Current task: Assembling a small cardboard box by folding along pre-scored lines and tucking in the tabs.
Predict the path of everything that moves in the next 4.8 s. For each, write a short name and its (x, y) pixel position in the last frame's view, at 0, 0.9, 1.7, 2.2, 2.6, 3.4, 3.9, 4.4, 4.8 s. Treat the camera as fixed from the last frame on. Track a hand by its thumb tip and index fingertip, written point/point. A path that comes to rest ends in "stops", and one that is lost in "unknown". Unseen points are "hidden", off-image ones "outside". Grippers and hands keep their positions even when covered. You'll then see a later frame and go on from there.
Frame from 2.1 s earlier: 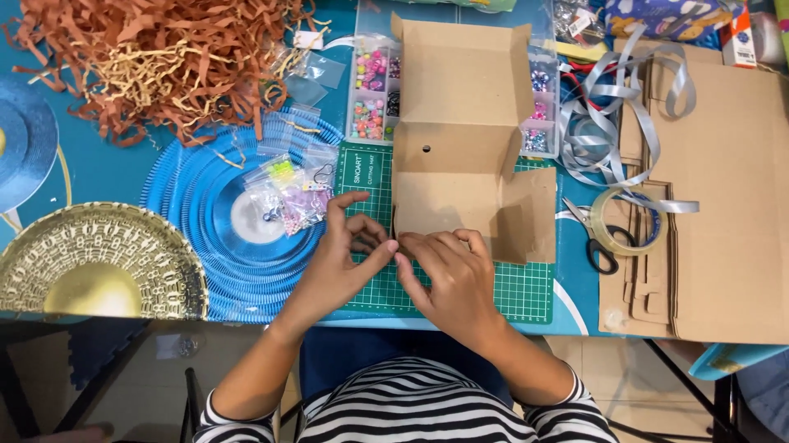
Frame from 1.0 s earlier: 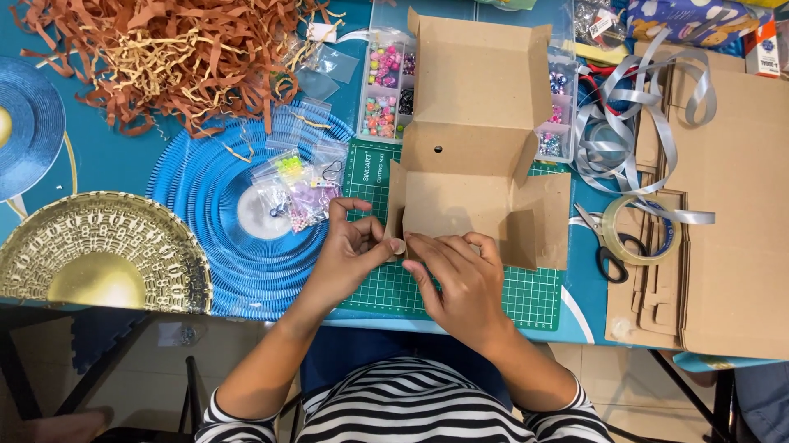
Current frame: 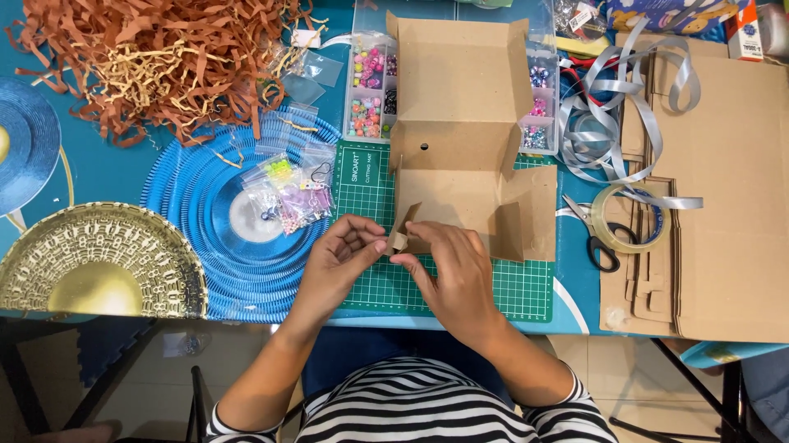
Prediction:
left hand: (383, 246)/(382, 230) (392, 249)/(393, 239) (389, 238)/(395, 244) (516, 262)/(514, 223) (505, 252)/(511, 213) (514, 248)/(518, 245) (517, 246)/(518, 246) (512, 246)/(516, 239) (516, 255)/(521, 202)
right hand: (395, 253)/(408, 226) (391, 258)/(394, 251) (566, 246)/(581, 226) (526, 249)/(530, 229) (517, 247)/(521, 230) (507, 253)/(531, 226) (509, 249)/(535, 223) (520, 243)/(523, 241) (511, 252)/(529, 216)

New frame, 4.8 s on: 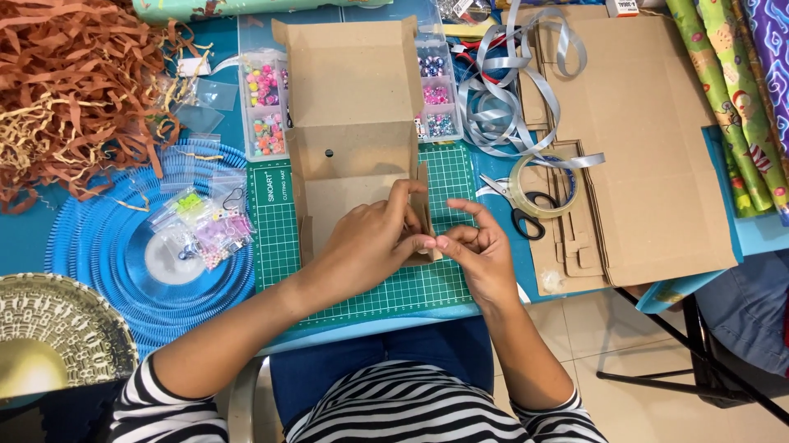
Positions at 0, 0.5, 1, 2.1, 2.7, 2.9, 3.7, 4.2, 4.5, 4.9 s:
small brown cardboard box with hinged lid: (354, 145) (355, 148) (356, 149) (345, 156) (353, 170) (354, 171) (371, 178) stops
left hand: (430, 244)/(424, 192) (417, 269)/(421, 247) (420, 275)/(413, 249) (290, 184)/(268, 174) (290, 200)/(277, 176) (289, 203)/(279, 179) (310, 206)/(306, 184) (315, 211)/(300, 185) (318, 208)/(305, 185) (305, 197)/(302, 182)
right hand: (435, 241)/(448, 203) (432, 239)/(448, 216) (427, 237)/(428, 245) (380, 196)/(367, 182) (310, 147)/(298, 143) (308, 146)/(298, 139) (317, 181)/(312, 171) (329, 216)/(315, 195) (324, 218)/(310, 195) (327, 209)/(318, 190)

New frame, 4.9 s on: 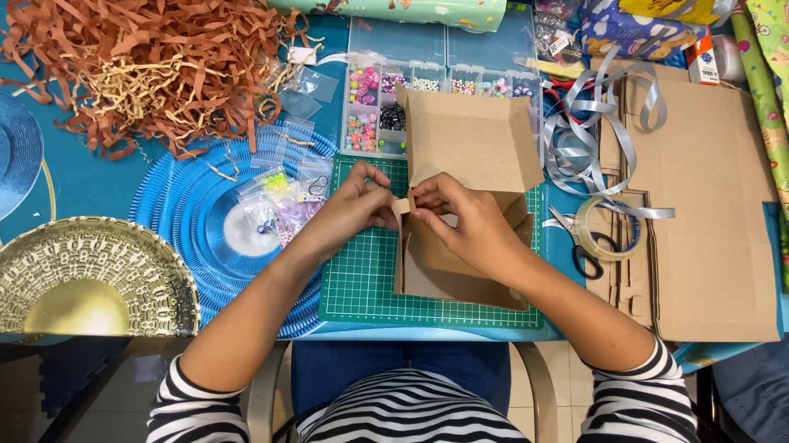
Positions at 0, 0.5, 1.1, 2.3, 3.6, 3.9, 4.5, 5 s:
left hand: (391, 196)/(388, 182) (394, 201)/(399, 191) (401, 211)/(402, 189) (405, 206)/(401, 179) (407, 211)/(403, 199) (404, 202)/(399, 192) (397, 201)/(391, 186) (392, 224)/(385, 177)
right hand: (420, 212)/(416, 193) (426, 210)/(418, 194) (422, 208)/(414, 199) (416, 212)/(416, 204) (412, 215)/(416, 203) (418, 219)/(416, 206) (435, 266)/(407, 251) (521, 216)/(535, 194)

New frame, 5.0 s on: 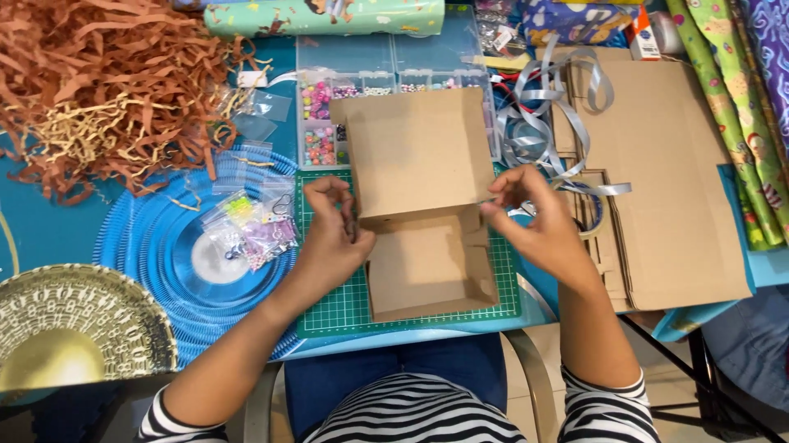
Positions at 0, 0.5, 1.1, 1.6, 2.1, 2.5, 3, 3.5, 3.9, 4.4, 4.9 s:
small brown cardboard box with hinged lid: (422, 203) (393, 190) (387, 192) (389, 194) (385, 194) (388, 194) stops
left hand: (358, 234)/(344, 189) (430, 237)/(425, 229) (435, 202)/(434, 206) (436, 215)/(433, 219) (443, 216)/(437, 218) (443, 221)/(439, 220) (453, 211)/(446, 216) (437, 201)/(429, 203) (445, 212)/(445, 213) (447, 215)/(446, 223) (440, 219)/(441, 209)
right hand: (481, 210)/(491, 188) (447, 203)/(454, 186) (451, 202)/(447, 203) (453, 203)/(448, 205) (453, 205)/(448, 210) (449, 204)/(449, 211) (447, 208)/(453, 214) (448, 208)/(452, 215) (447, 206)/(452, 214) (447, 213)/(453, 217) (455, 207)/(452, 211)

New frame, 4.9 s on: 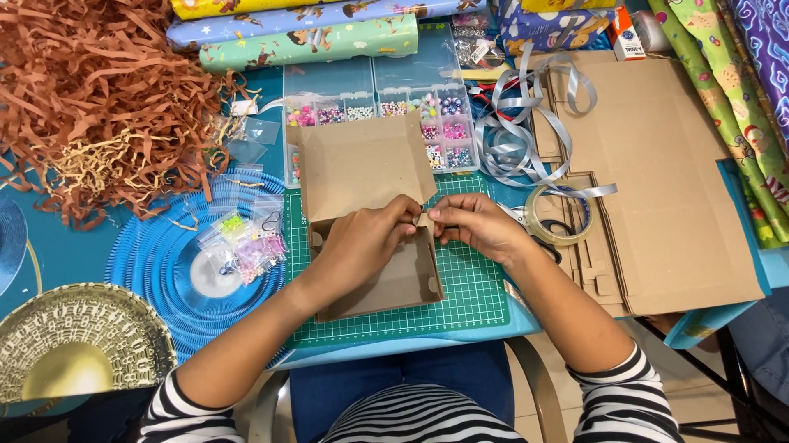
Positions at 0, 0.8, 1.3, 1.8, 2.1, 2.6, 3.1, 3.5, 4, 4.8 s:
small brown cardboard box with hinged lid: (369, 209) (367, 211) (375, 215) (374, 213) (374, 215) (388, 210) (385, 232) (381, 245) (389, 250) (390, 245)
left hand: (410, 227)/(411, 217) (413, 234)/(407, 218) (316, 237)/(311, 251) (321, 221)/(295, 253) (292, 151)/(295, 156) (316, 226)/(244, 154) (345, 330)/(312, 266) (325, 343)/(318, 322) (335, 333)/(326, 335) (352, 336)/(357, 325)
right hand: (431, 214)/(430, 219) (426, 211)/(431, 219) (424, 220)/(442, 240) (413, 224)/(446, 241) (449, 140)/(452, 146) (405, 148)/(386, 95) (339, 308)/(330, 292) (349, 339)/(344, 331) (364, 342)/(356, 338) (365, 345)/(364, 343)

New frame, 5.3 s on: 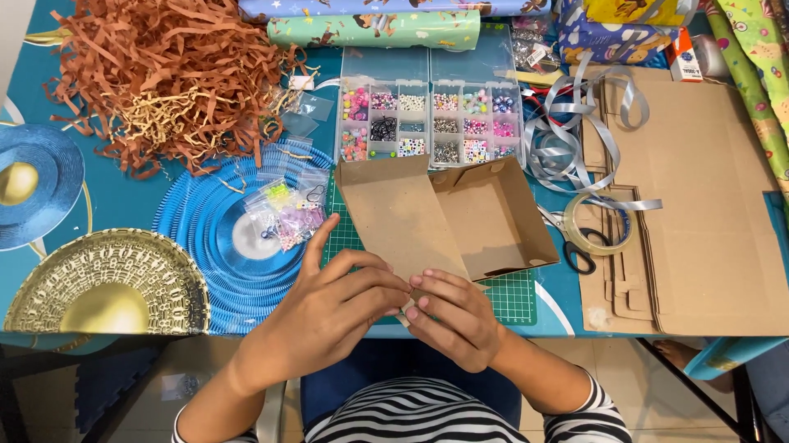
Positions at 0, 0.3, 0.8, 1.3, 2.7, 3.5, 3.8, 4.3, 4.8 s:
small brown cardboard box with hinged lid: (441, 226) (440, 226) (442, 222) (443, 221) (447, 221) (419, 271) (425, 227) (421, 221) (419, 220)
left hand: (397, 304)/(403, 304) (390, 301)/(401, 299) (379, 294)/(397, 300) (393, 303)/(399, 300) (405, 296)/(395, 292) (316, 232)/(342, 235) (332, 150)/(343, 152) (493, 175)/(551, 155) (520, 196)/(530, 176)
right hand: (406, 315)/(411, 309) (402, 313)/(408, 308) (401, 301)/(399, 296) (404, 308)/(405, 292) (416, 294)/(411, 286) (496, 200)/(544, 139) (499, 168)/(497, 139) (495, 174)/(510, 140) (508, 171)/(511, 170)

